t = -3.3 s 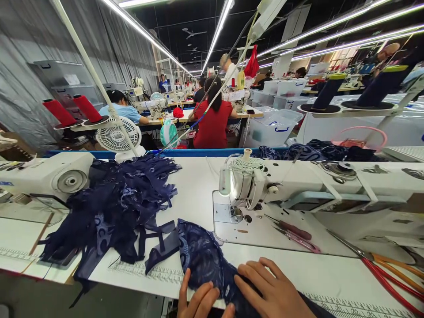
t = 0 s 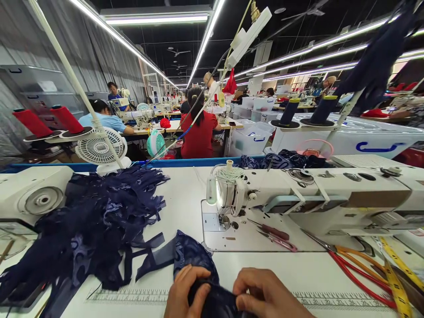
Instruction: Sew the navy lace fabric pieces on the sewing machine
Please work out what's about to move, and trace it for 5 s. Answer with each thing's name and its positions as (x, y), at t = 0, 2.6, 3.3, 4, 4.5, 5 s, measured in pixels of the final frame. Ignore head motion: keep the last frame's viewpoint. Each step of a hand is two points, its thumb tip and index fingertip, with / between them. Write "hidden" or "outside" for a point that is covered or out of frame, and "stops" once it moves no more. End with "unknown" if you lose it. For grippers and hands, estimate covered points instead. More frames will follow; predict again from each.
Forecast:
navy lace bra piece: (202, 281) (197, 232) (200, 228) (200, 223) (198, 220) (196, 215)
right hand: (237, 294)/(237, 300) (235, 239)/(227, 246) (232, 243)/(231, 250) (236, 238)/(228, 241) (236, 237)/(227, 235) (240, 243)/(225, 229)

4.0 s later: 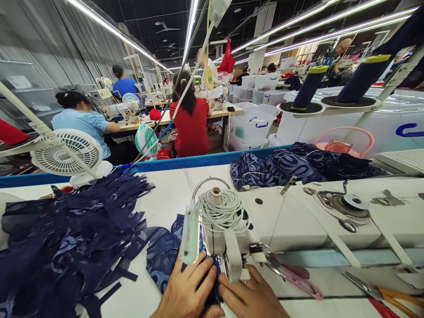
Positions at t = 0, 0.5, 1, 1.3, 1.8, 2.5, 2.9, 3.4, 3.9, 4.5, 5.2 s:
navy lace bra piece: (182, 262) (181, 255) (178, 249) (176, 245) (174, 241) (171, 236) (170, 239) (169, 266) outside outside outside
left hand: (224, 308)/(216, 271) (217, 285)/(215, 275) (208, 275)/(216, 268) (204, 273)/(216, 270) (200, 266)/(214, 260) (199, 260)/(210, 258) (196, 268)/(204, 260) (177, 306)/(191, 298) outside outside outside/(200, 313)
right hand: (231, 293)/(221, 289) (231, 284)/(220, 276) (238, 288)/(217, 268) (239, 290)/(216, 269) (241, 289)/(216, 264) (243, 287)/(229, 280) (249, 276)/(236, 285) (221, 304)/(217, 308) outside outside outside/(228, 294)

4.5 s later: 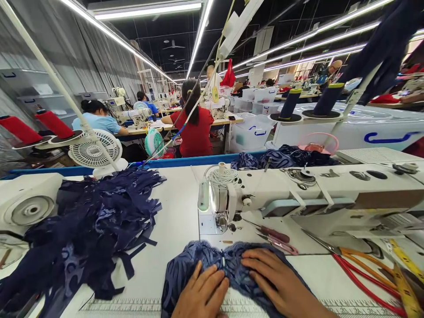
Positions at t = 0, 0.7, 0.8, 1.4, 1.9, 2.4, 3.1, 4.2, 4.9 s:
navy lace bra piece: (225, 269) (224, 265) (225, 264) (228, 265) (228, 265) (228, 265) (228, 263) (223, 260) (219, 257)
left hand: outside/(229, 283) (198, 288)/(209, 260) (210, 295)/(214, 262) (223, 267)/(229, 269) (227, 271)/(233, 261) (227, 275)/(233, 263) (220, 256)/(223, 248) (211, 258)/(222, 258) (219, 267)/(221, 250)
right hand: (255, 271)/(242, 265) (244, 294)/(230, 250) (245, 287)/(231, 248) (239, 259)/(228, 258) (223, 245)/(226, 244) (223, 243)/(228, 244) (238, 246)/(235, 251) (232, 250)/(222, 254) (229, 259)/(219, 246)

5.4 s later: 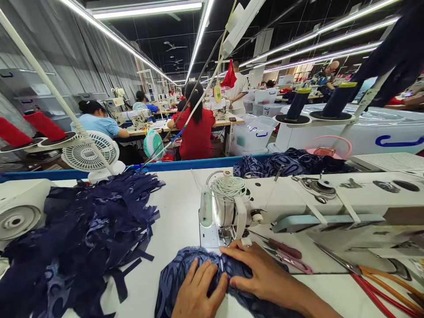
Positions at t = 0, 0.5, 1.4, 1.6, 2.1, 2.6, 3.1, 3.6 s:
left hand: (219, 290)/(225, 275) (214, 289)/(223, 275) (212, 259)/(215, 256) (212, 261)/(216, 260) (210, 250)/(214, 257) (208, 261)/(217, 260) (204, 280)/(219, 269) (205, 278)/(218, 262)
right hand: (235, 280)/(221, 249) (234, 249)/(225, 244) (230, 281)/(222, 275) (232, 286)/(220, 279) (231, 279)/(219, 282) (234, 284)/(219, 281) (234, 281)/(224, 259) (235, 280)/(224, 257)

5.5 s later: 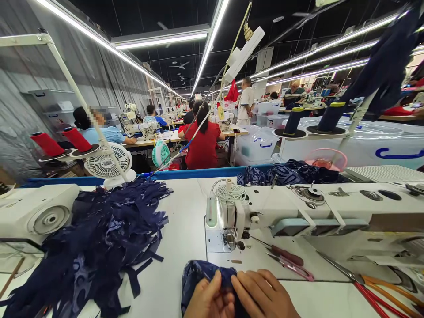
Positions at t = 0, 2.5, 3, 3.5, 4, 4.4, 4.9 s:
navy lace bra piece: (215, 284) hidden (198, 296) (200, 296) (207, 283) (204, 267) (205, 265)

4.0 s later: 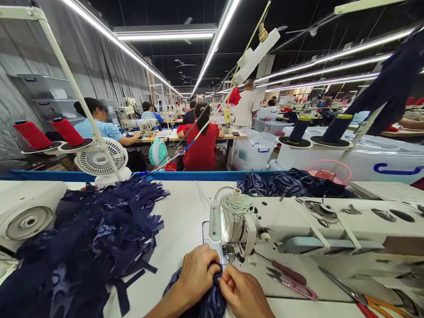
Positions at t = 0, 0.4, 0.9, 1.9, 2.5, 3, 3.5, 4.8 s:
navy lace bra piece: (205, 299) (202, 281) (203, 278) (208, 272) (209, 274) (208, 271) (206, 270) (190, 280)
left hand: (209, 259)/(218, 261) (225, 295)/(229, 270) (226, 291)/(231, 262) (232, 271)/(228, 258) (229, 267)/(230, 259) (222, 267)/(226, 263) (214, 263)/(224, 257) (203, 293)/(214, 296)
right hand: (214, 275)/(224, 284) (236, 274)/(224, 271) (247, 268)/(233, 264) (248, 266)/(236, 265) (242, 271)/(230, 259) (243, 275)/(230, 263) (244, 276)/(230, 261) (249, 270)/(234, 268)

